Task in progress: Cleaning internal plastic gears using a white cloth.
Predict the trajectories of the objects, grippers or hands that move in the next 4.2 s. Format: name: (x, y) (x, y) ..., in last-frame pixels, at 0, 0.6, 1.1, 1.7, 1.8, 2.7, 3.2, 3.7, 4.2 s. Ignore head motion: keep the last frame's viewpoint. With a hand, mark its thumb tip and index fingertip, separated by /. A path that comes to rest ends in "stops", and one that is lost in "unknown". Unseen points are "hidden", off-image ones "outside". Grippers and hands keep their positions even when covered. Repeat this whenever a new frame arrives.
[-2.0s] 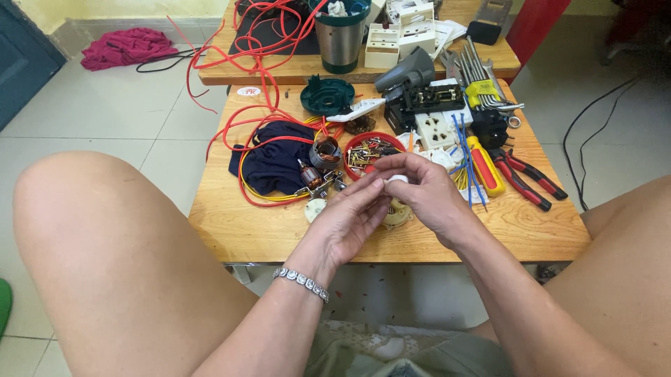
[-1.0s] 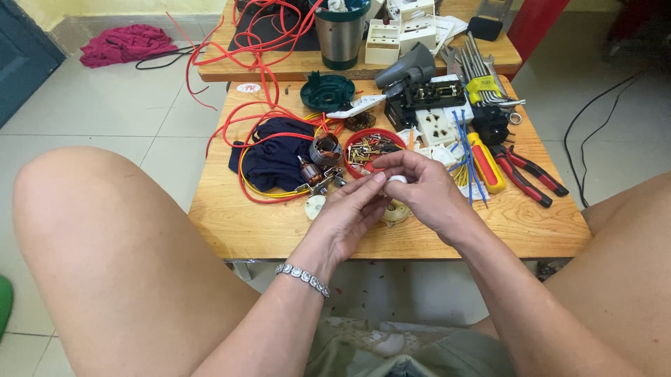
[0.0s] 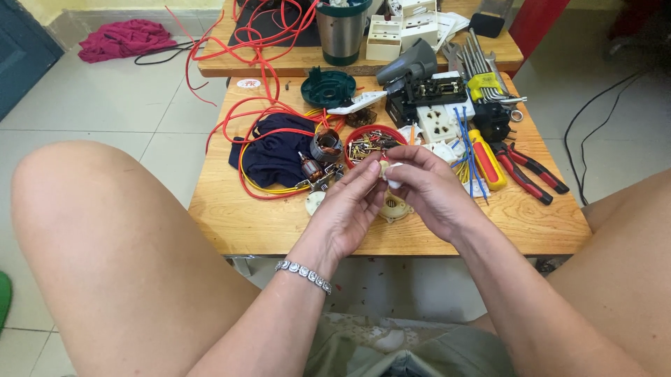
right hand: (382, 173)/(385, 151) (378, 181)/(390, 165) (381, 177)/(389, 171) (375, 178)/(383, 169) (377, 179)/(386, 168) (384, 179)/(389, 166) (380, 175)/(385, 175) (384, 174)/(386, 175) (384, 176)/(386, 168)

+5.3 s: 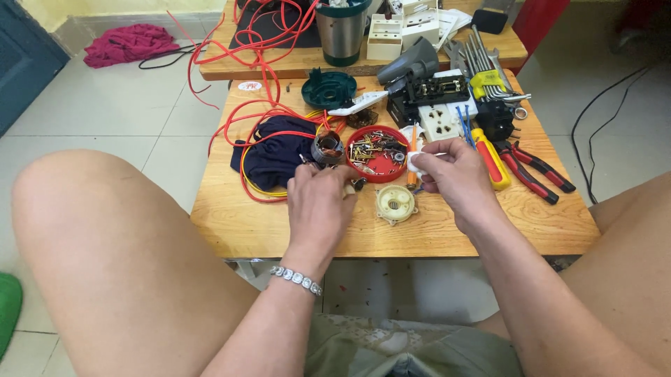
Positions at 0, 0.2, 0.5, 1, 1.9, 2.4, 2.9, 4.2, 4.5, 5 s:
small white cloth wad: (414, 161) (417, 168) (415, 170) (407, 195) (407, 173) (400, 173) (388, 176) (387, 173) (389, 178) (385, 178)
small cream plastic gear: hidden hidden hidden (393, 196) (394, 173) (387, 171) hidden hidden (384, 172) (385, 171)
left hand: (353, 198)/(358, 179) (351, 206)/(357, 186) (390, 206)/(389, 194) (397, 205)/(395, 192) (396, 185)/(389, 166) (392, 176)/(389, 164) (374, 167)/(377, 168) (376, 169)/(373, 171) (387, 176)/(380, 165) (380, 173)/(373, 167)
right hand: (413, 161)/(425, 154) (417, 169)/(422, 164) (416, 172)/(420, 166) (413, 195)/(414, 191) (403, 176)/(406, 167) (395, 178)/(397, 168) (392, 180)/(385, 168) (385, 180)/(380, 168) (388, 180)/(392, 169) (387, 189)/(387, 170)

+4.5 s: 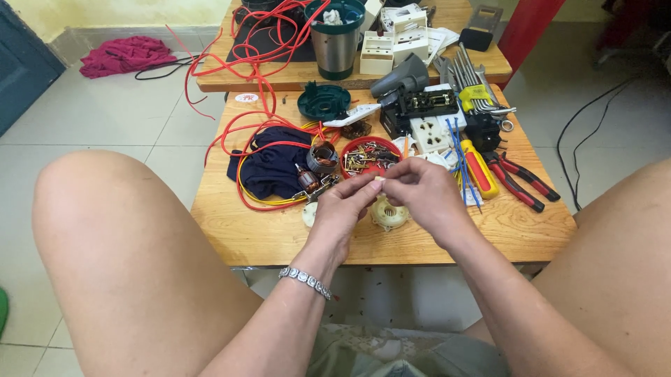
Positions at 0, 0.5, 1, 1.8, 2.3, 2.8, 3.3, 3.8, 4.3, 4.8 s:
left hand: (382, 184)/(375, 174) (375, 182)/(368, 175) (385, 182)/(377, 171) (370, 178)/(367, 178) (385, 185)/(377, 180) (381, 180)/(375, 178) (373, 180)/(369, 181) (383, 191)/(373, 180) (382, 185)/(376, 174) (358, 173)/(361, 166)
right hand: (383, 188)/(387, 178) (381, 197)/(382, 179) (386, 186)/(391, 181) (383, 188)/(381, 175) (385, 185)/(389, 186) (380, 179)/(388, 170) (383, 190)/(380, 175) (381, 189)/(383, 188) (380, 186)/(380, 191) (380, 175)/(385, 168)

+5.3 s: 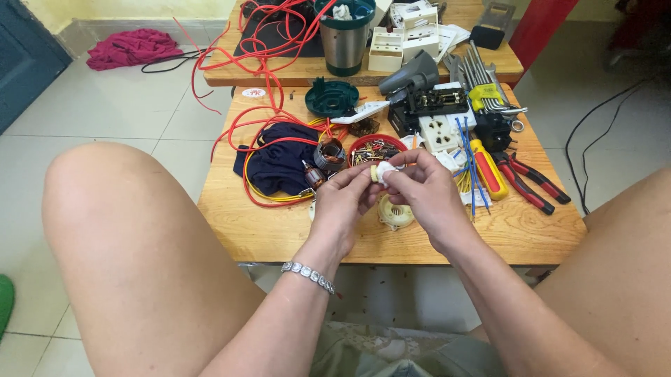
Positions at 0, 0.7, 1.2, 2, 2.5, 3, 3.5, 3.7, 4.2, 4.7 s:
small white cloth wad: (386, 172) (392, 172) (383, 179) (401, 183) (380, 170) (391, 167) (386, 181) (382, 173) (388, 175) (404, 179)
small cream plastic gear: (374, 173) hidden hidden (398, 172) (391, 169) (385, 166) hidden hidden hidden hidden
left hand: (368, 170)/(372, 165) (384, 172)/(381, 171) (374, 170)/(370, 170) (403, 181)/(396, 163) (372, 164)/(370, 161) (389, 169)/(383, 158) (386, 174)/(380, 168) (372, 166)/(369, 170) (386, 174)/(381, 165) (382, 179)/(376, 162)
right hand: (383, 177)/(389, 164) (384, 178)/(393, 170) (380, 185)/(384, 175) (403, 175)/(403, 179) (380, 173)/(383, 164) (391, 170)/(392, 168) (389, 173)/(391, 172) (378, 180)/(381, 169) (387, 177)/(387, 179) (411, 171)/(407, 178)

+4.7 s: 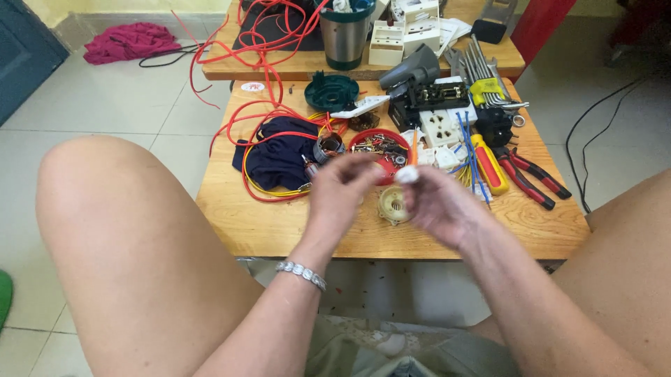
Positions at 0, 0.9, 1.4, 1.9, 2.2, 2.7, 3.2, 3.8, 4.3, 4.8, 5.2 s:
small white cloth wad: (406, 175) (421, 167) (421, 165) (419, 165) (426, 156) (394, 167) (401, 152) (390, 173) (374, 169) stops
flat cream plastic ring: (394, 205) (394, 205) (394, 205) (400, 204) (394, 187) (391, 173) (389, 168) (383, 171) (380, 171) (377, 170) (375, 178)
left hand: (383, 175)/(377, 158) (411, 225)/(386, 190) (410, 225)/(395, 204) (411, 223)/(397, 211) (399, 177)/(387, 186) (381, 166)/(382, 171) (370, 150)/(384, 160) (370, 164)/(377, 159) (359, 165)/(385, 168) (361, 163)/(370, 158) (367, 171)/(387, 175)
right hand: (412, 167)/(409, 174) (425, 156)/(426, 166) (425, 155)/(425, 165) (424, 155)/(425, 164) (436, 146)/(433, 158) (400, 167)/(397, 158) (409, 152)/(405, 141) (395, 175)/(396, 173) (379, 176)/(377, 169) (389, 176)/(392, 171) (378, 180)/(380, 175)

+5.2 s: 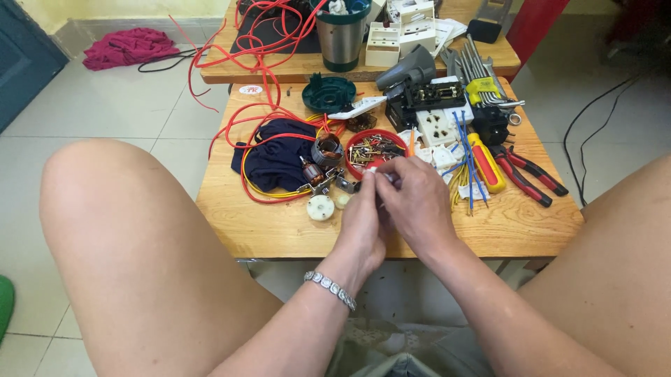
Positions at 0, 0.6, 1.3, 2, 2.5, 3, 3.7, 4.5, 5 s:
small white cloth wad: (372, 171) (369, 180) (362, 181) (355, 196) (365, 197) (386, 170) (390, 165) (394, 157) (373, 172)
flat cream plastic ring: (373, 178) (369, 192) (363, 192) (346, 185) (356, 193) (355, 188) (375, 194) (371, 191) (369, 190)
left hand: (365, 171)/(385, 174) (360, 172)/(364, 168) (340, 167)/(373, 162) (326, 164)/(352, 153) (338, 170)/(364, 161) (329, 167)/(361, 154) (355, 166)/(384, 162) (387, 162)/(406, 169) (352, 163)/(372, 161)
right hand: (376, 180)/(378, 175) (376, 179)/(376, 175) (367, 187)/(365, 183) (351, 207)/(353, 195) (372, 198)/(372, 195) (395, 172)/(395, 165) (395, 169)/(394, 162) (407, 159)/(403, 153) (383, 172)/(379, 161)

